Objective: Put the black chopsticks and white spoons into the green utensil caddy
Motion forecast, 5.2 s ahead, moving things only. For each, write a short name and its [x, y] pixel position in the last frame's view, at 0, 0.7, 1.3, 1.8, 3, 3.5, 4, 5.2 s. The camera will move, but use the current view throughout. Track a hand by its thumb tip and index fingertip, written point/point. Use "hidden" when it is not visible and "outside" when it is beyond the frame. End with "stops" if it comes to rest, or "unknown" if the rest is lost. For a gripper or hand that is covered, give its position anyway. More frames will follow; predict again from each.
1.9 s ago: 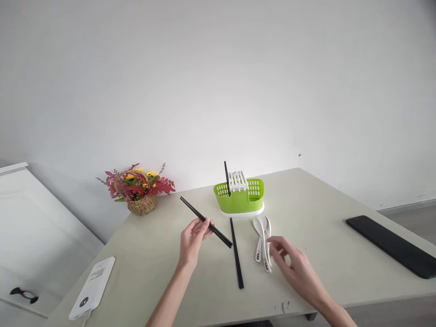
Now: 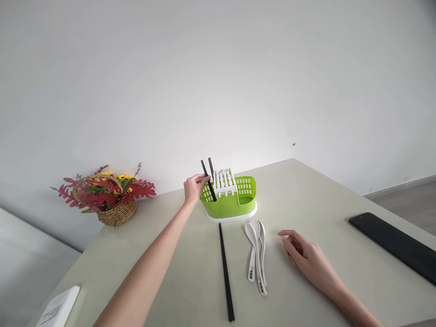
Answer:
pair of black chopsticks: [225, 271] [225, 271] [220, 250] [195, 238] [174, 210] [197, 181] [204, 182] [200, 185]
left hand: [213, 178]/[209, 177] [206, 220]/[204, 227] [209, 272]/[215, 268] [200, 244]/[203, 245] [161, 206]/[161, 206] [199, 175]/[196, 175] [207, 180]/[205, 180] [185, 274]/[191, 279]
right hand: [284, 240]/[278, 235] [284, 241]/[279, 239] [284, 244]/[280, 242] [284, 244]/[280, 241] [260, 252]/[253, 241] [283, 248]/[277, 241] [282, 249]/[276, 241] [266, 233]/[265, 234]

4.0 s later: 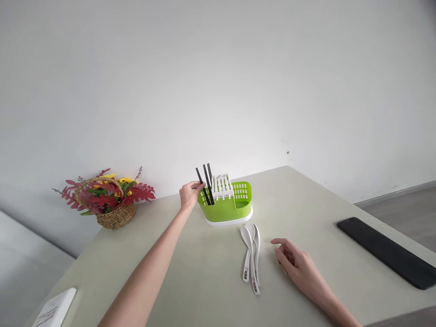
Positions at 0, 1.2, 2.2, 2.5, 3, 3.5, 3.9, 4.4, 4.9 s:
white soup spoon: [258, 255] [263, 255] [202, 198] [199, 201] [203, 211] stops
white soup spoon: [251, 254] [251, 254] [251, 254] [251, 254] [251, 254] [251, 254] [252, 258] [243, 249] [197, 192]
left hand: [206, 184]/[204, 185] [183, 273]/[189, 279] [186, 277]/[191, 285] [185, 278]/[191, 289] [185, 280]/[191, 290] [184, 279]/[189, 290] [185, 278]/[190, 288] [185, 279]/[190, 289] [185, 280]/[189, 292]
right hand: [275, 250]/[270, 244] [261, 237]/[261, 237] [214, 187]/[220, 190] [207, 197]/[207, 198] [209, 209]/[207, 207] [242, 238]/[235, 234] [242, 243]/[243, 240] [229, 223]/[237, 235] [196, 182]/[201, 185]

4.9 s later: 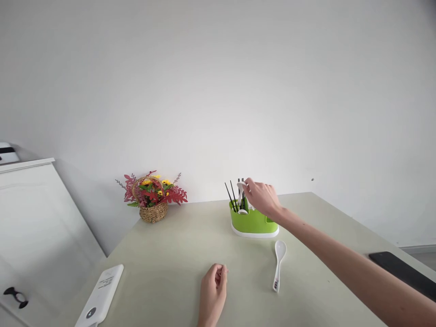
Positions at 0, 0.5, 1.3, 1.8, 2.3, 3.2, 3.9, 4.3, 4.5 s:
green utensil caddy: [253, 218] [253, 218] [253, 218] [253, 218] [253, 218] [253, 218] [255, 217] [273, 210] [284, 208]
pair of black chopsticks: [232, 196] [232, 196] [232, 196] [232, 196] [232, 196] [232, 196] [232, 196] [250, 191] [260, 188]
white soup spoon: [240, 194] [233, 206] [235, 209] [235, 209] [235, 209] hidden hidden hidden hidden
white soup spoon: [279, 264] [279, 264] [279, 264] [269, 274] [234, 191] hidden hidden hidden hidden
left hand: [227, 266]/[227, 279] [227, 268]/[228, 280] [228, 267]/[229, 280] [229, 266]/[229, 278] [228, 268]/[230, 281] [228, 275]/[231, 287] [230, 274]/[231, 286] stops
right hand: [244, 185]/[245, 188] [233, 214]/[233, 205] [280, 225]/[279, 226] [268, 244]/[270, 248] [245, 177]/[246, 178] unknown

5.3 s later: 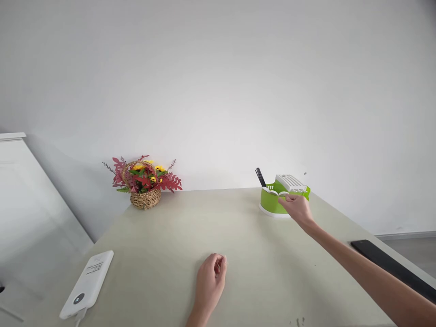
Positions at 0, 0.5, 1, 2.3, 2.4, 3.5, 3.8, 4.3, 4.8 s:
green utensil caddy: [283, 198] [284, 198] [285, 196] [287, 192] [284, 192] [240, 214] stops
bundle of black chopsticks: [261, 178] [261, 178] [261, 178] [261, 178] [261, 178] [261, 178] [212, 196] [191, 172] [141, 270]
left hand: [226, 258]/[225, 270] [227, 257]/[226, 269] [228, 256]/[226, 268] [237, 239]/[232, 252] [236, 240]/[232, 253] [203, 194]/[203, 195] [217, 181]/[217, 185] [176, 158]/[181, 160] [162, 222]/[160, 231]
right hand: [282, 201]/[296, 203] [299, 190]/[303, 189] [293, 184]/[293, 178] [309, 193]/[304, 189] [306, 194]/[301, 190] [261, 224]/[264, 214] [263, 223]/[267, 215] [262, 224]/[266, 216] [262, 229]/[267, 220]

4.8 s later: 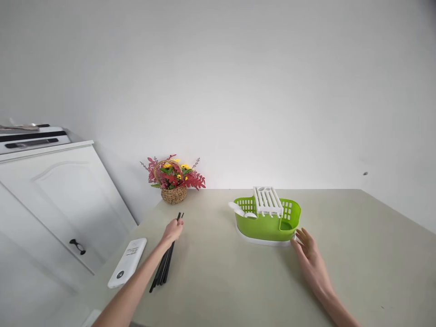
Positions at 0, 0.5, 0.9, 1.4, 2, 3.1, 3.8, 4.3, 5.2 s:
bundle of black chopsticks: [166, 257] [169, 258] [172, 258] [181, 254] stops
white soup spoon: [251, 215] [251, 215] [251, 215] [251, 215] [254, 209] [206, 198] [191, 257] [189, 261] [190, 254]
white soup spoon: hidden hidden hidden hidden hidden [205, 182] [207, 244] [213, 250] [210, 247]
white soup spoon: hidden hidden hidden hidden hidden [204, 175] [210, 240] [215, 245] [213, 245]
left hand: [186, 215]/[183, 223] [189, 229]/[189, 230] [192, 228]/[189, 225] [256, 217]/[253, 209] [260, 214]/[256, 211] [196, 168]/[198, 178] [214, 228]/[204, 234] [216, 228]/[207, 238] [276, 201]/[264, 189]
right hand: [293, 238]/[301, 226] [292, 241]/[301, 228] [293, 238]/[302, 227] [297, 236]/[302, 225] [295, 234]/[299, 224] [294, 245]/[297, 233] [296, 248]/[297, 234] [297, 249]/[296, 237] [297, 248]/[298, 238]

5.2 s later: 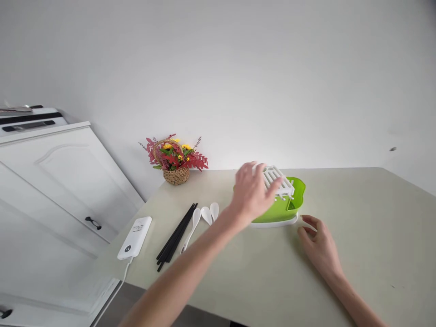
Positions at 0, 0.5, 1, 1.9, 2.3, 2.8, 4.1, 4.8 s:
green utensil caddy: [274, 200] [250, 188] [211, 185] [206, 185] stops
left hand: [282, 181]/[268, 168] [260, 176]/[259, 163] [209, 172]/[209, 162] [207, 266]/[195, 301] [208, 266]/[196, 300] [208, 265]/[197, 296] [169, 230]/[166, 224] [174, 241]/[171, 216]
right hand: [300, 228]/[302, 218] [299, 226]/[302, 218] [296, 227]/[299, 220] [285, 255]/[288, 232] [287, 259]/[289, 235] [294, 276]/[292, 245] [293, 273]/[295, 244] [292, 271]/[293, 243]

